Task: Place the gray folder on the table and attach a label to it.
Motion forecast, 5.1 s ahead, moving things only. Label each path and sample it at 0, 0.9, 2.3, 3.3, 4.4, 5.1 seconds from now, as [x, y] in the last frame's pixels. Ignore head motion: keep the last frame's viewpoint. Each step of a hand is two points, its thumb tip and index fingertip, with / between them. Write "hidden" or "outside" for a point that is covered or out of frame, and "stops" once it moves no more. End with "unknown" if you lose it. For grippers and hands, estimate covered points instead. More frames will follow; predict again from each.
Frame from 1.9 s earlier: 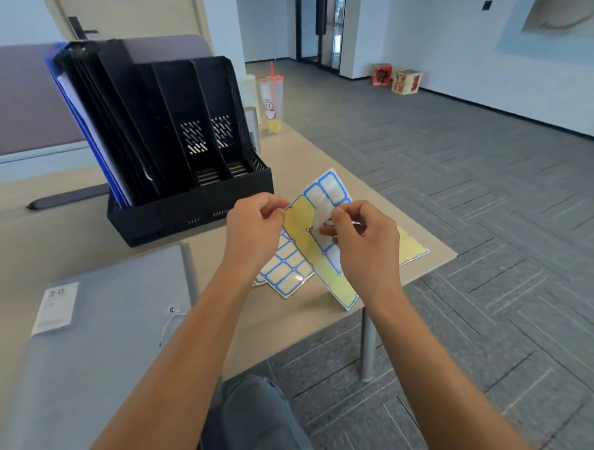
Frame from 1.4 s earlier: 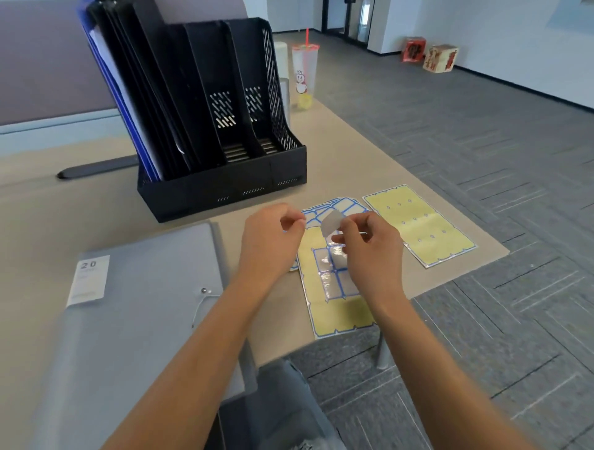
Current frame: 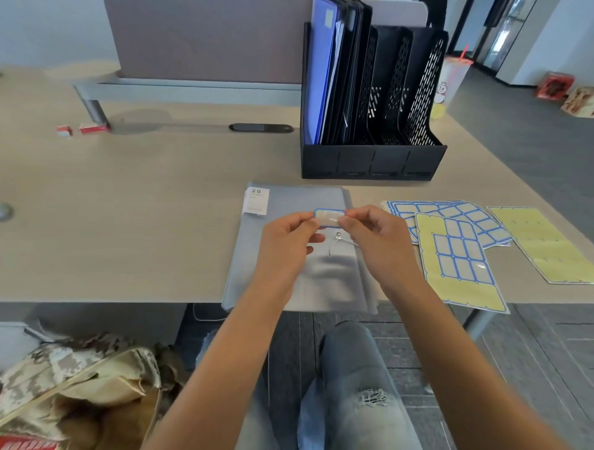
gray plastic folder with string closure: [299, 249] [299, 258] [374, 178] [384, 186] [378, 183] [379, 182]
white label sticker with blue border: [329, 218] [348, 216] [467, 117] [508, 97] [490, 87] [486, 87]
left hand: [312, 219]/[320, 212] [318, 193]/[305, 188] [435, 35]/[442, 15] [452, 61]/[494, 45] [438, 59]/[504, 49] [437, 62]/[504, 49]
right hand: [342, 217]/[341, 222] [360, 212]/[359, 218] [490, 120]/[491, 134] [542, 88]/[528, 113] [523, 83]/[508, 107] [516, 82]/[504, 107]

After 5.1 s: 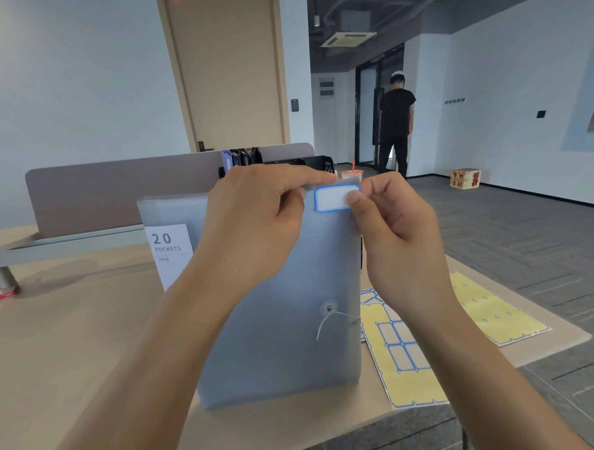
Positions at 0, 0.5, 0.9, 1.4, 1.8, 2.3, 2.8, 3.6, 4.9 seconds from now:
gray plastic folder with string closure: [269, 299] [268, 299] [269, 300] [268, 300] [272, 303] [273, 303] [273, 304] [274, 306] [276, 310]
white label sticker with blue border: [336, 199] [336, 198] [336, 198] [336, 198] [337, 199] [339, 201] [341, 201] [345, 206] [346, 206]
left hand: [289, 188]/[334, 173] [291, 189]/[329, 171] [292, 189]/[330, 174] [293, 189]/[330, 174] [328, 198]/[328, 168] [325, 192]/[322, 186] [322, 201]/[323, 193] [325, 198]/[327, 196] [322, 195]/[324, 193]
right hand: [355, 191]/[356, 210] [354, 192]/[355, 210] [355, 192]/[355, 209] [353, 195]/[359, 202] [356, 196]/[376, 175] [360, 192]/[358, 194] [354, 209]/[357, 211] [352, 201]/[358, 214] [359, 212]/[359, 213]

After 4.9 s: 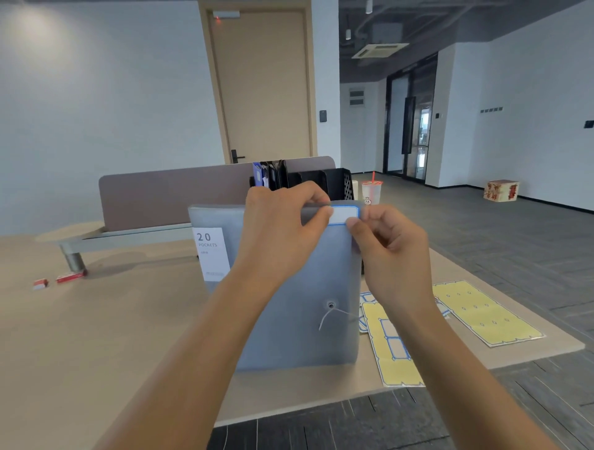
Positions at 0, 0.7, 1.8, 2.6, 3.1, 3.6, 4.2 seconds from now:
gray plastic folder with string closure: [288, 288] [283, 282] [359, 199] [300, 185] [289, 184] [290, 193] [294, 204]
white label sticker with blue border: [343, 214] [338, 210] [395, 120] [298, 138] [281, 142] [282, 155] hidden
left hand: [325, 206]/[327, 204] [238, 293]/[206, 257] [328, 237]/[313, 220] [290, 276]/[285, 256] stops
right hand: [355, 219]/[354, 220] [337, 291]/[334, 288] [399, 239]/[389, 234] [320, 209]/[318, 203] [295, 211]/[297, 204] [295, 222]/[293, 215] [295, 245]/[294, 226]

